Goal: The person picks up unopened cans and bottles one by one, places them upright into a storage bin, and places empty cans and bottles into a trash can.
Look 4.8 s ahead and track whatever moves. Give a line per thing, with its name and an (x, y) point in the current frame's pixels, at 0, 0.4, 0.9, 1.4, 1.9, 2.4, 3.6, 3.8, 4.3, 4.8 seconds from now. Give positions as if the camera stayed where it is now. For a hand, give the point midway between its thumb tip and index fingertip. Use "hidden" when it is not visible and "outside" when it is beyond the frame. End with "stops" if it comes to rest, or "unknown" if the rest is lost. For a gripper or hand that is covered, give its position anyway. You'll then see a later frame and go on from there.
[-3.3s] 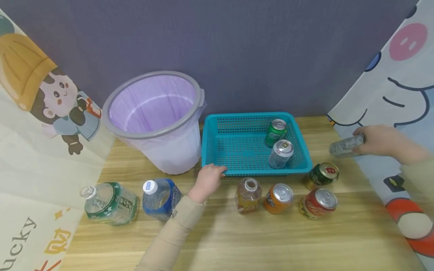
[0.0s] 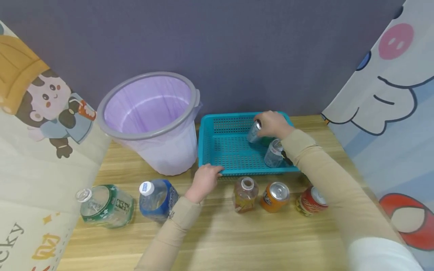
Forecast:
right hand: (259, 126) (255, 128) (253, 129) (252, 128) (251, 122) (251, 120) (260, 119) (261, 120) (265, 125) (273, 137)

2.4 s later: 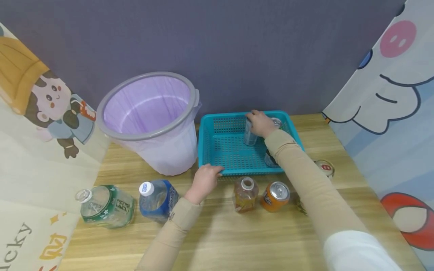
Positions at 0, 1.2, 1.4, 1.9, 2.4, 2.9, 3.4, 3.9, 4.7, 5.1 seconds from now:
dark green can with gold top: (323, 169) (323, 169) (323, 169) (323, 169) (323, 169) (323, 169) (323, 169) (323, 169) (323, 169) (315, 173)
right hand: (251, 120) (259, 119) (260, 120) (265, 124) (272, 136) (279, 145) (291, 154) (301, 158) (313, 165) (313, 169)

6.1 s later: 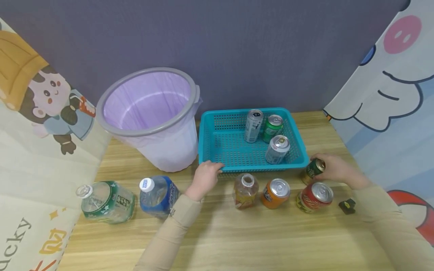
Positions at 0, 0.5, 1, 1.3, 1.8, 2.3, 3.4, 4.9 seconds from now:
dark green can with gold top: (313, 171) (312, 170) (317, 163) (321, 158) (322, 146) (313, 144) (284, 147) (256, 148)
right hand: (315, 171) (317, 170) (320, 162) (323, 157) (326, 145) (317, 143) (285, 144) (256, 144)

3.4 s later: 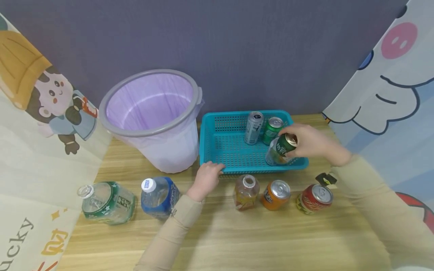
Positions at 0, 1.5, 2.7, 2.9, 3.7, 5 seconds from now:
dark green can with gold top: (284, 148) (257, 149) stops
right hand: (285, 146) (256, 146) (253, 148) (253, 148) (251, 147) (254, 138)

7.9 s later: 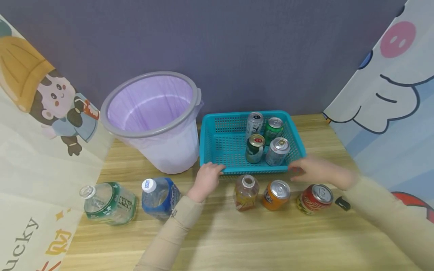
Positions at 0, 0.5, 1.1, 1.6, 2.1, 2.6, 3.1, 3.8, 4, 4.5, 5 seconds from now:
red and yellow can: (315, 199) (315, 199) (309, 200) (310, 200) (310, 200) (310, 200) (312, 195) (310, 182) (308, 180) (302, 176) (299, 173)
right hand: (293, 178) (300, 192) (307, 201) (312, 205) (313, 207) (313, 207) (316, 201) (314, 186) (312, 184) (306, 181) (303, 178)

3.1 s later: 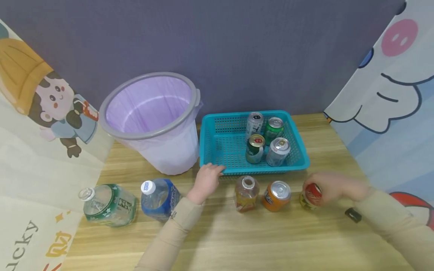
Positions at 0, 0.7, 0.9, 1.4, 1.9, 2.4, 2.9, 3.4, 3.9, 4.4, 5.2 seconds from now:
red and yellow can: (313, 196) (311, 183) (309, 181) (303, 177) (300, 175) (293, 167) (279, 161) (263, 158) (256, 157) (245, 153) (232, 141)
right hand: (317, 201) (315, 186) (313, 185) (307, 181) (304, 179) (297, 170) (283, 163) (268, 159) (259, 157) (248, 154) (232, 141)

